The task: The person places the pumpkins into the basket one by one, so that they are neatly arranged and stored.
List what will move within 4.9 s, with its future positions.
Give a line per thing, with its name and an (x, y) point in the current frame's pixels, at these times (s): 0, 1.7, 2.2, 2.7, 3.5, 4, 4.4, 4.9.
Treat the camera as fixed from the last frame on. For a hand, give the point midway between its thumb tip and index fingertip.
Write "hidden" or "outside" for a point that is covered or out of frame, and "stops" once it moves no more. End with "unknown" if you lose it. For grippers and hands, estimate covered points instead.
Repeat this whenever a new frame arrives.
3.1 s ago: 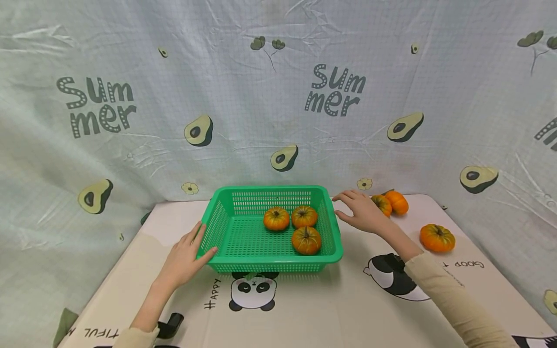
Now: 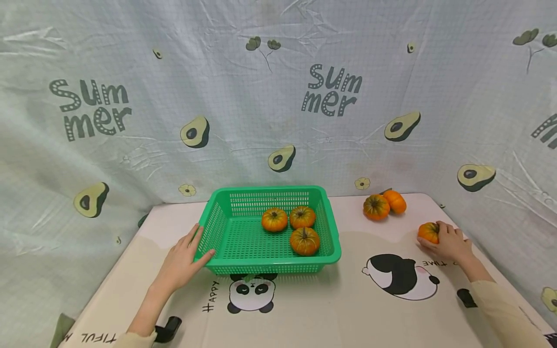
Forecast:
small orange pumpkin: (433, 235) (418, 230) (398, 229) (378, 227) (349, 224) (322, 213) (296, 204) (271, 204)
right hand: (425, 232) (409, 226) (389, 225) (369, 226) (337, 223) (310, 212) (285, 204) (260, 204)

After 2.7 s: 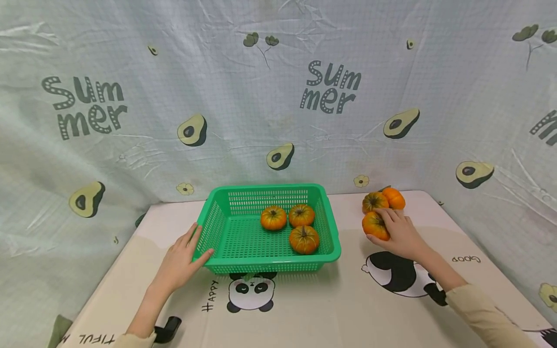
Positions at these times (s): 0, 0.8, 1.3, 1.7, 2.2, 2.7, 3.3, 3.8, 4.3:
small orange pumpkin: (378, 225) (349, 222) (322, 211) (296, 203) (270, 202) (265, 215) (268, 230) (270, 236) (272, 241)
right hand: (368, 224) (337, 221) (310, 211) (285, 203) (259, 202) (253, 216) (258, 232) (258, 237) (262, 242)

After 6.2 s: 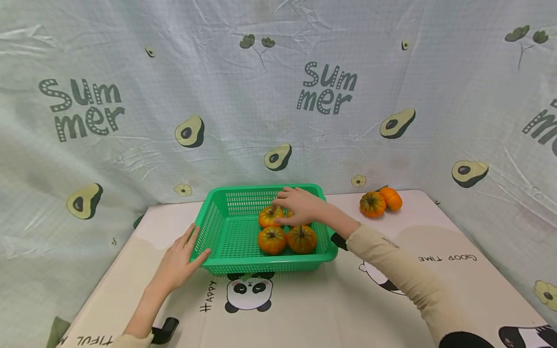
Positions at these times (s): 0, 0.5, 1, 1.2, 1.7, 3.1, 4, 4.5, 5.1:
right hand: (271, 218) (302, 215) (327, 216) (334, 214) (354, 208) (367, 204) stops

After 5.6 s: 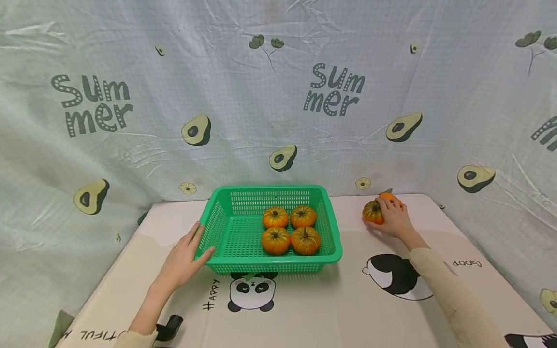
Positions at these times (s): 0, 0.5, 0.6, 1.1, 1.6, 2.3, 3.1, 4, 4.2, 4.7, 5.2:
small orange-green pumpkin: (375, 213) (373, 212) (372, 212) (359, 210) (346, 204) (312, 190) (266, 189) (248, 209) (248, 213) (249, 219) (249, 219)
right hand: (369, 211) (365, 211) (364, 211) (351, 208) (337, 203) (303, 189) (258, 185) (240, 208) (239, 212) (241, 217) (243, 217)

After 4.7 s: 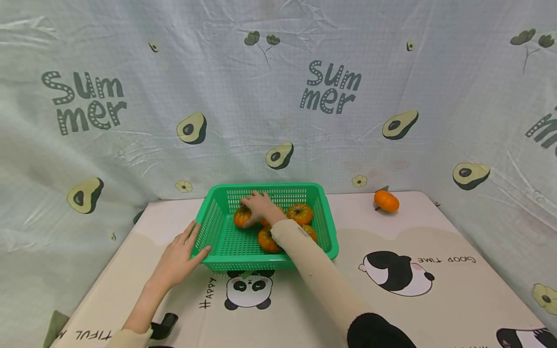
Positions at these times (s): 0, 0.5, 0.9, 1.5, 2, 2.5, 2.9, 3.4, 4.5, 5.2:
right hand: (238, 215) (240, 215) (241, 208) (252, 199) (282, 193) (318, 192) (341, 199) (367, 199) (375, 202) (377, 203)

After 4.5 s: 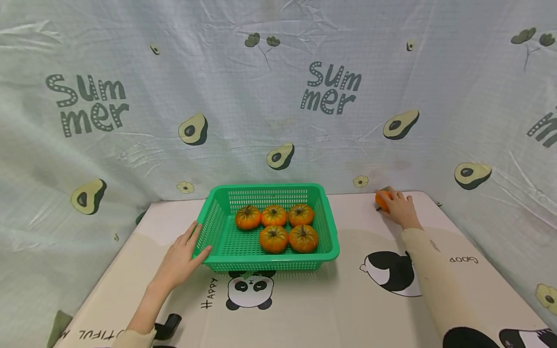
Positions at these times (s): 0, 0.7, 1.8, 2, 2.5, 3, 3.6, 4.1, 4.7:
small orange pumpkin: (386, 201) (388, 204) (405, 206) (406, 206) (407, 208) (404, 209) (395, 208) (382, 207) (362, 207)
right hand: (376, 202) (378, 204) (395, 206) (396, 207) (397, 207) (396, 208) (386, 207) (372, 207) (353, 207)

